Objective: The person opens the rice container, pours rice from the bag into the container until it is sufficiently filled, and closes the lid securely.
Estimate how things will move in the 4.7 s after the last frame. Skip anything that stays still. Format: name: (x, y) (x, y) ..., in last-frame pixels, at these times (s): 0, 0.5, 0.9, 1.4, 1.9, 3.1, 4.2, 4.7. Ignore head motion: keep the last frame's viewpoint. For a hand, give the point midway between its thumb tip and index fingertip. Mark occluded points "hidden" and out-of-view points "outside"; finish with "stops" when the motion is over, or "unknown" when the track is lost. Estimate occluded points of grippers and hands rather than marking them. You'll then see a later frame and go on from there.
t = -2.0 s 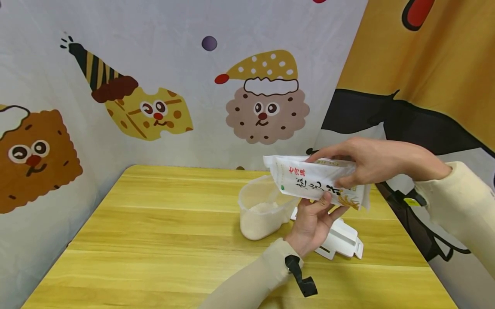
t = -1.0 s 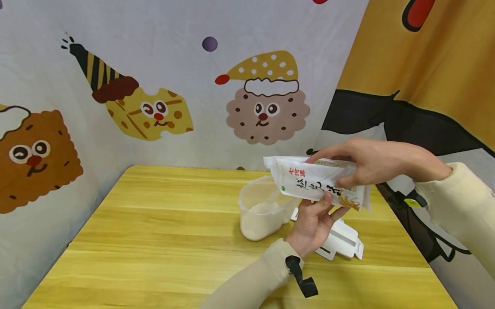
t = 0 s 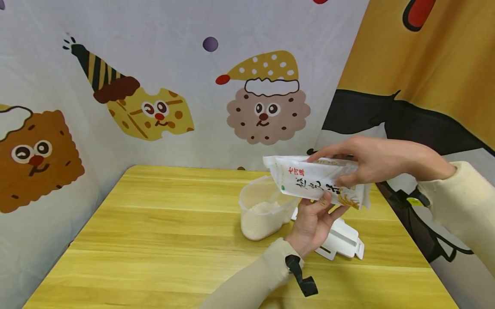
white printed rice bag: (317, 179) (315, 180) (314, 179) (314, 178) (315, 179) (315, 179) (308, 175) (305, 173)
left hand: (332, 183) (329, 183) (328, 182) (328, 182) (329, 182) (329, 182) (322, 178) (321, 177)
right hand: (325, 174) (330, 175) (333, 175) (332, 174) (333, 174) (332, 173) (334, 163) (331, 165)

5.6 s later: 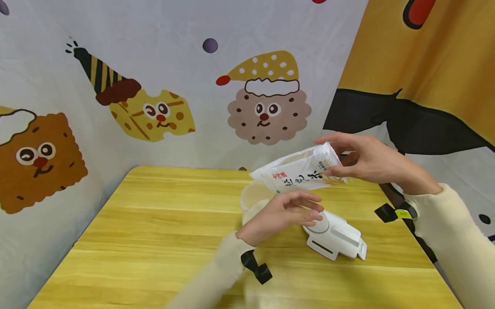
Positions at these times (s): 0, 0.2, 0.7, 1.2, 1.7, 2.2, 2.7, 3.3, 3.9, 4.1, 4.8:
white printed rice bag: (299, 171) (297, 170) (293, 174) (287, 177) (283, 177) (280, 176) (277, 171) (274, 168) (272, 166) (266, 163) (243, 150)
left hand: (321, 208) (307, 200) (277, 176) (277, 173) (273, 175) (270, 178) (264, 173) (261, 172) (256, 167) (252, 164) (231, 152)
right hand: (323, 160) (320, 161) (313, 165) (302, 166) (293, 163) (290, 161) (291, 161) (288, 163) (292, 167) (294, 173) (296, 190)

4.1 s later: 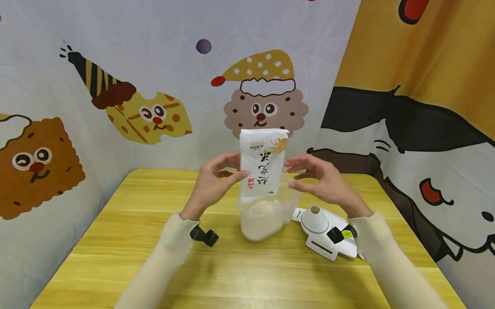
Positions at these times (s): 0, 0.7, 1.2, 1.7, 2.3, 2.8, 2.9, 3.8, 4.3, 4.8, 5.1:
white printed rice bag: (261, 164) (238, 151) (220, 160) (206, 174) (205, 194) (202, 209) (201, 212) (197, 223) stops
left hand: (247, 165) (225, 154) (208, 160) (193, 173) (191, 190) (190, 202) (190, 205) (186, 216) (188, 206) (203, 193) (218, 192)
right hand: (290, 174) (293, 190) (289, 196) stops

